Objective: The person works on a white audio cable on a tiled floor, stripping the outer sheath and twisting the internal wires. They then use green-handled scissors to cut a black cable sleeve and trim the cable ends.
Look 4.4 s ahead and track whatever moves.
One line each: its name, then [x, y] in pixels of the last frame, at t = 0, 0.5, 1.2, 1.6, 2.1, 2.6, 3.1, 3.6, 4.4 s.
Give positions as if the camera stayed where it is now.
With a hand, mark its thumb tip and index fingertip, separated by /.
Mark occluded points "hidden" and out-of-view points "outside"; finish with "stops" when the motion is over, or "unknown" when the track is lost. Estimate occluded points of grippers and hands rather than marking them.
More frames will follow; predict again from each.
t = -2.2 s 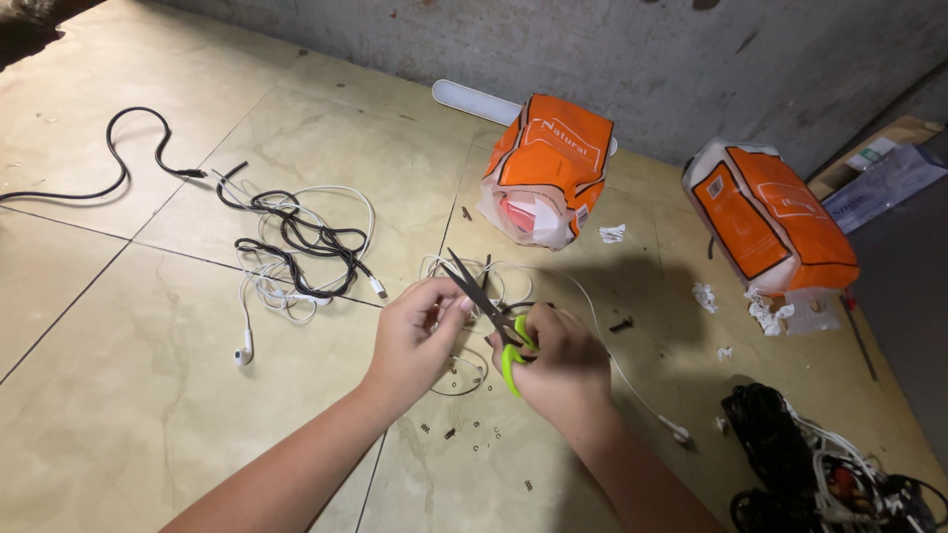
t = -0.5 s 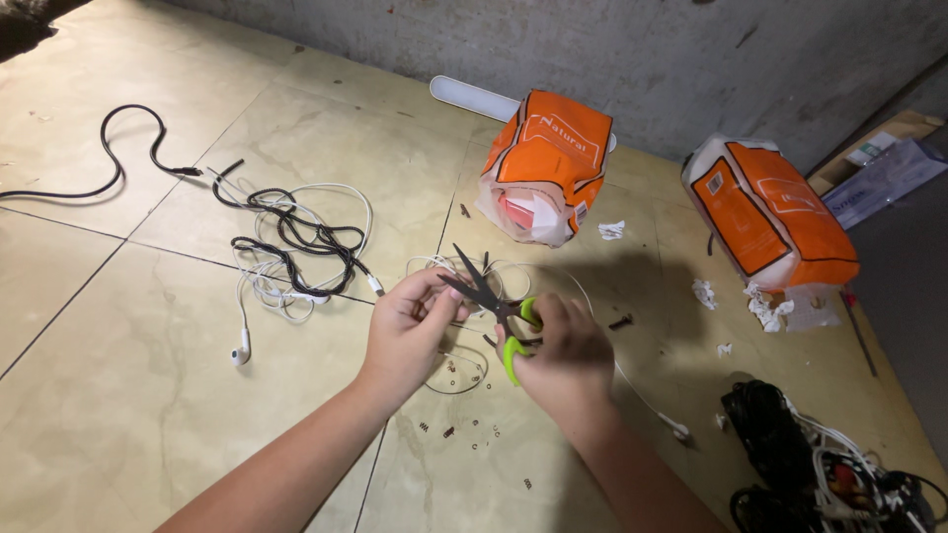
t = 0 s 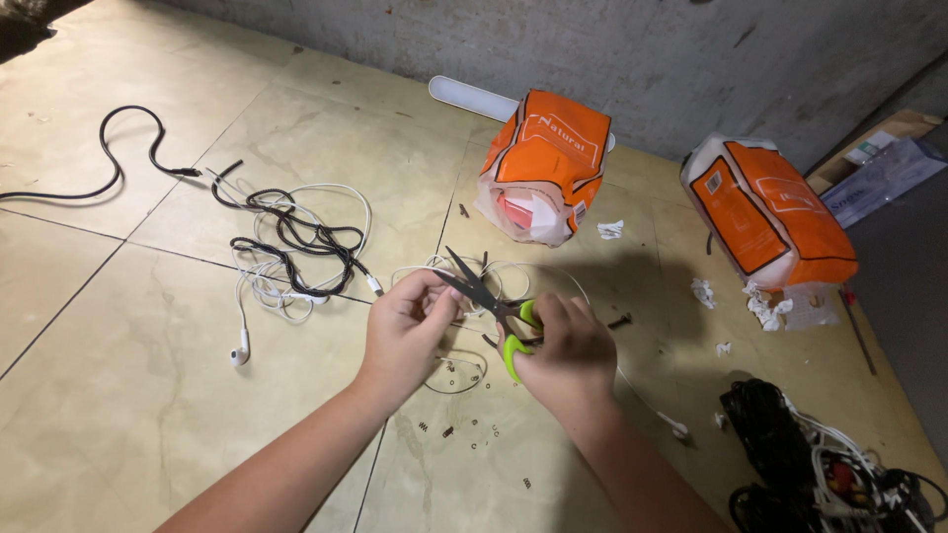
green-handled scissors: [496, 306] [496, 310] [496, 311] [499, 309] [503, 304] [491, 304] [489, 312] [548, 287] [526, 282]
left hand: [454, 294]/[462, 295] [455, 295]/[462, 297] [454, 292]/[462, 292] [454, 292]/[461, 293] [451, 287]/[456, 272] [482, 322]/[496, 307] [477, 334]/[480, 304] [479, 315]/[485, 283] [483, 317]/[504, 308]
right hand: [502, 327]/[534, 320] [501, 330]/[533, 325] [507, 329]/[535, 328] [514, 330]/[537, 331] [493, 333]/[529, 335] [471, 346]/[497, 333] [469, 351]/[491, 323] [521, 325]/[561, 328] [498, 326]/[510, 317]

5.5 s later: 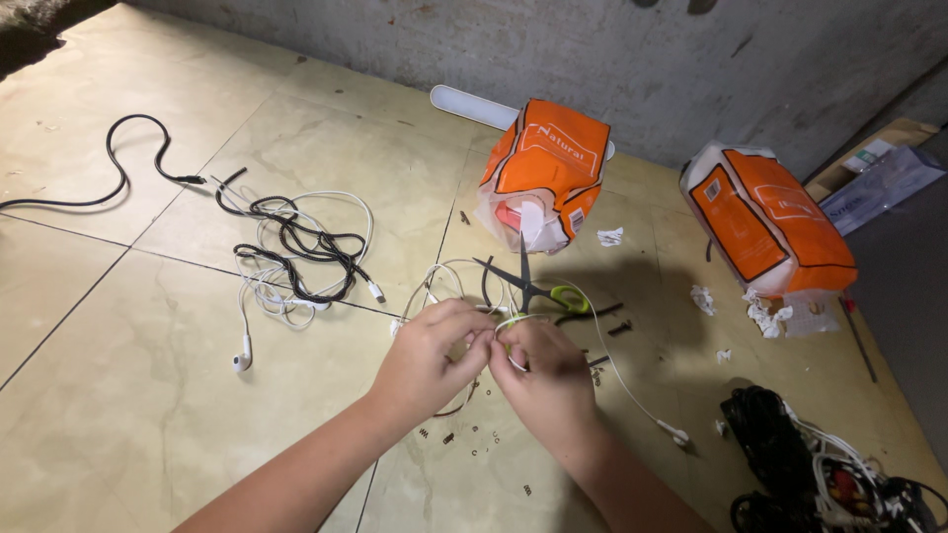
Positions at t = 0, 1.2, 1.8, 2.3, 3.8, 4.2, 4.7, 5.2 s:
green-handled scissors: [527, 290] [527, 290] [527, 290] [527, 290] [559, 291] [671, 272] [679, 271] [653, 297]
white earphone cable: [490, 321] [485, 313] [484, 302] [481, 318] [458, 304] [454, 307] [433, 308] [470, 317]
left hand: [485, 341]/[488, 330] [483, 323]/[481, 320] [444, 288]/[436, 300] [449, 294]/[455, 290] [337, 184]/[364, 222] [204, 143]/[253, 190] [213, 152]/[258, 194] [430, 235]/[453, 260]
right hand: [493, 345]/[509, 343] [491, 337]/[501, 330] [669, 260]/[649, 264] [541, 315]/[531, 310] [572, 302]/[572, 287] [701, 249]/[642, 276] [704, 252]/[666, 263] [642, 276]/[642, 300]

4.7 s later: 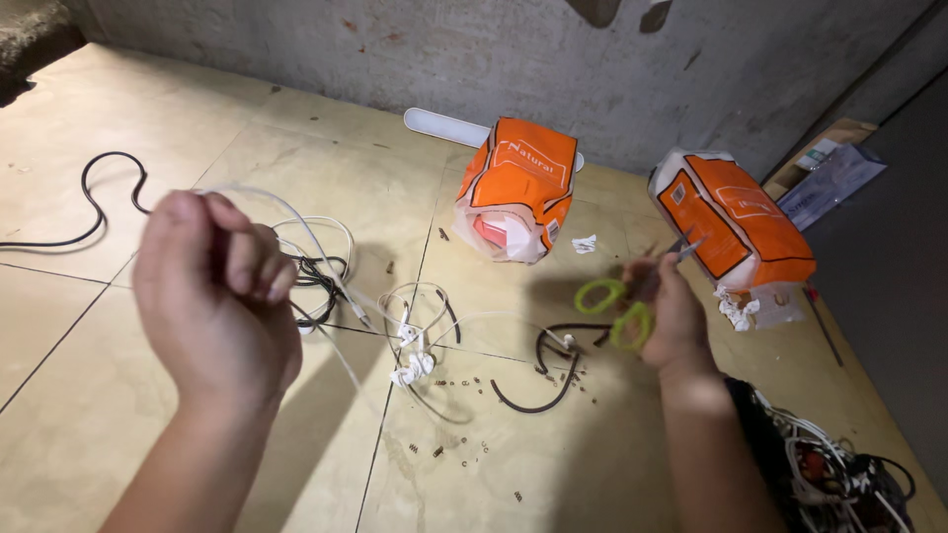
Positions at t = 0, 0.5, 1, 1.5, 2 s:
green-handled scissors: [646, 278] [625, 305] [589, 332] stops
white earphone cable: [406, 333] [443, 339] [460, 351] [458, 358] [476, 351]
left hand: [180, 199]/[227, 235] [399, 262]/[424, 284] [449, 300]/[453, 331] [438, 289]/[441, 290] [442, 338]/[431, 308]
right hand: [671, 257]/[636, 270] [616, 285]/[619, 307] [558, 311]/[531, 289] [517, 349]/[506, 352] [546, 351]/[551, 362]

